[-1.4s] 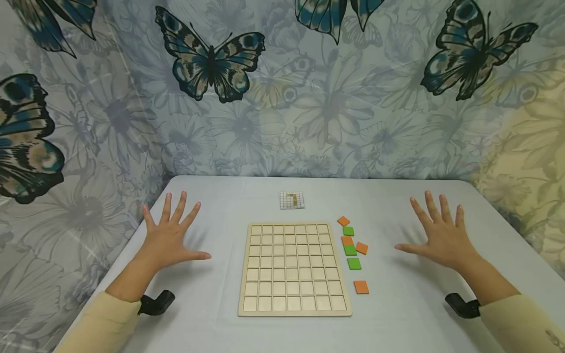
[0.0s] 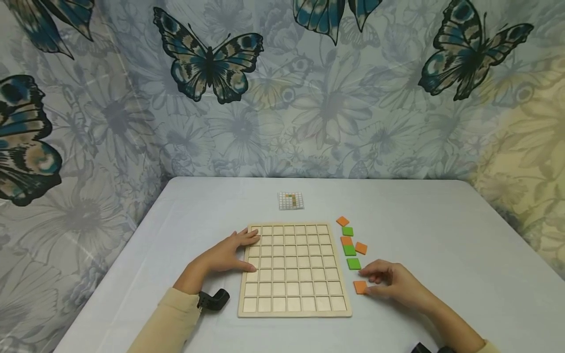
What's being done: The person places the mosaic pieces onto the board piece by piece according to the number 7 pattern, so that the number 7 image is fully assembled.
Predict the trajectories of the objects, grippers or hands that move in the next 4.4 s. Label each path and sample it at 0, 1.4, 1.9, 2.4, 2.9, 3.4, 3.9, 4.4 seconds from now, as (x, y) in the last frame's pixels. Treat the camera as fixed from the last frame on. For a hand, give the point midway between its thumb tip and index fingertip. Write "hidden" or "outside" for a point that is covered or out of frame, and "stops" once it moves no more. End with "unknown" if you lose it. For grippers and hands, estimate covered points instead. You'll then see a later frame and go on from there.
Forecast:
orange square tile: (360, 287) (354, 276) (340, 263) (323, 254) (306, 246) (292, 238) (282, 230) (277, 231)
right hand: (370, 284) (363, 279) (349, 265) (331, 257) (314, 248) (299, 239) (290, 232) (284, 233)

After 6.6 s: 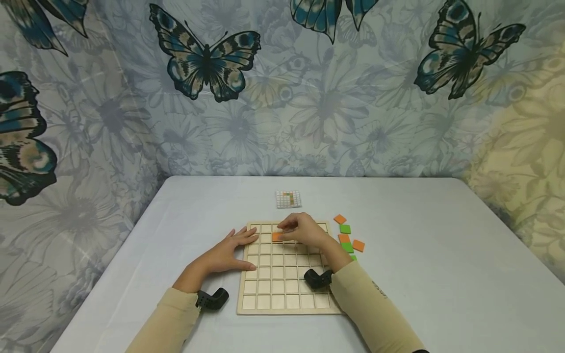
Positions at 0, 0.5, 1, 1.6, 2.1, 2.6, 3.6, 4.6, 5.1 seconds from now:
green square tile: (353, 258) (353, 258) (353, 258) (353, 258) (353, 258) (353, 258) (353, 261) (341, 249) (331, 245)
right hand: (285, 234) (305, 238) (326, 244) (345, 258) (358, 262) (362, 262) (363, 264) (352, 254) (340, 248)

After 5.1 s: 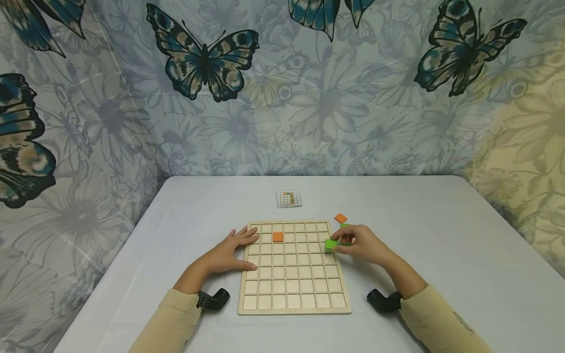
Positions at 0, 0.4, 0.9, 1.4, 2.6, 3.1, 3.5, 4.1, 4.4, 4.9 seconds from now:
green square tile: (331, 244) (318, 241) (309, 236) (297, 231) (289, 235) stops
right hand: (340, 247) (328, 244) (316, 238) (305, 232) (297, 236) stops

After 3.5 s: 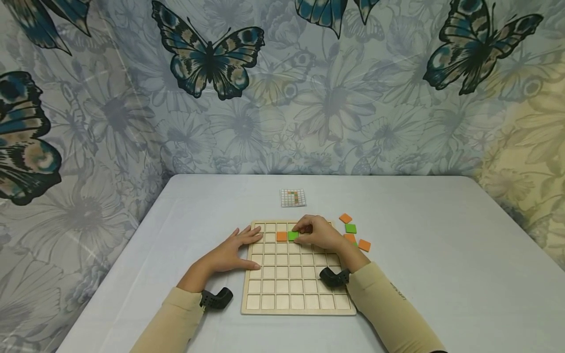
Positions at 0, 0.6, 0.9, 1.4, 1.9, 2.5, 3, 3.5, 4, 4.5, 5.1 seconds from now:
right hand: (301, 237) (301, 237) (301, 237) (301, 237) (301, 237) (302, 236) (321, 237) (340, 239) (356, 244) (368, 245) (375, 245)

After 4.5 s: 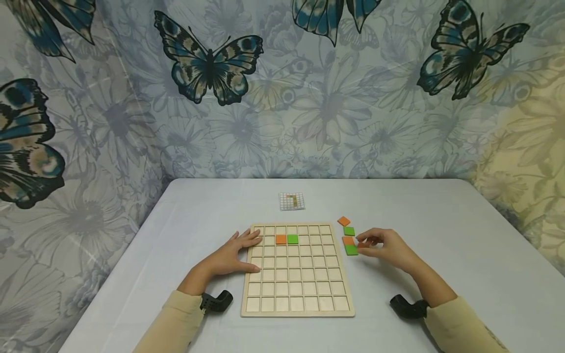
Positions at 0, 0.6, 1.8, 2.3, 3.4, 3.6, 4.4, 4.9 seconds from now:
orange square tile: (363, 245) (363, 247) (364, 246) (359, 241) (326, 227) (320, 226) (303, 228) (301, 232)
right hand: (365, 246) (372, 246) (372, 248) (369, 243) (334, 229) (328, 228) (311, 230) (310, 234)

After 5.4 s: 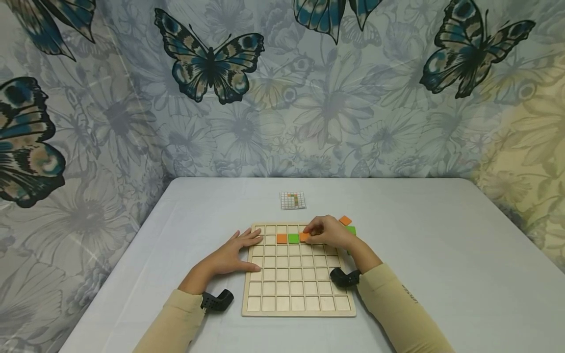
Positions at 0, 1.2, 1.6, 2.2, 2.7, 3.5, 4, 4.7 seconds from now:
right hand: (313, 238) (312, 239) (312, 239) (313, 237) (328, 240) (353, 249) (360, 251) (363, 252)

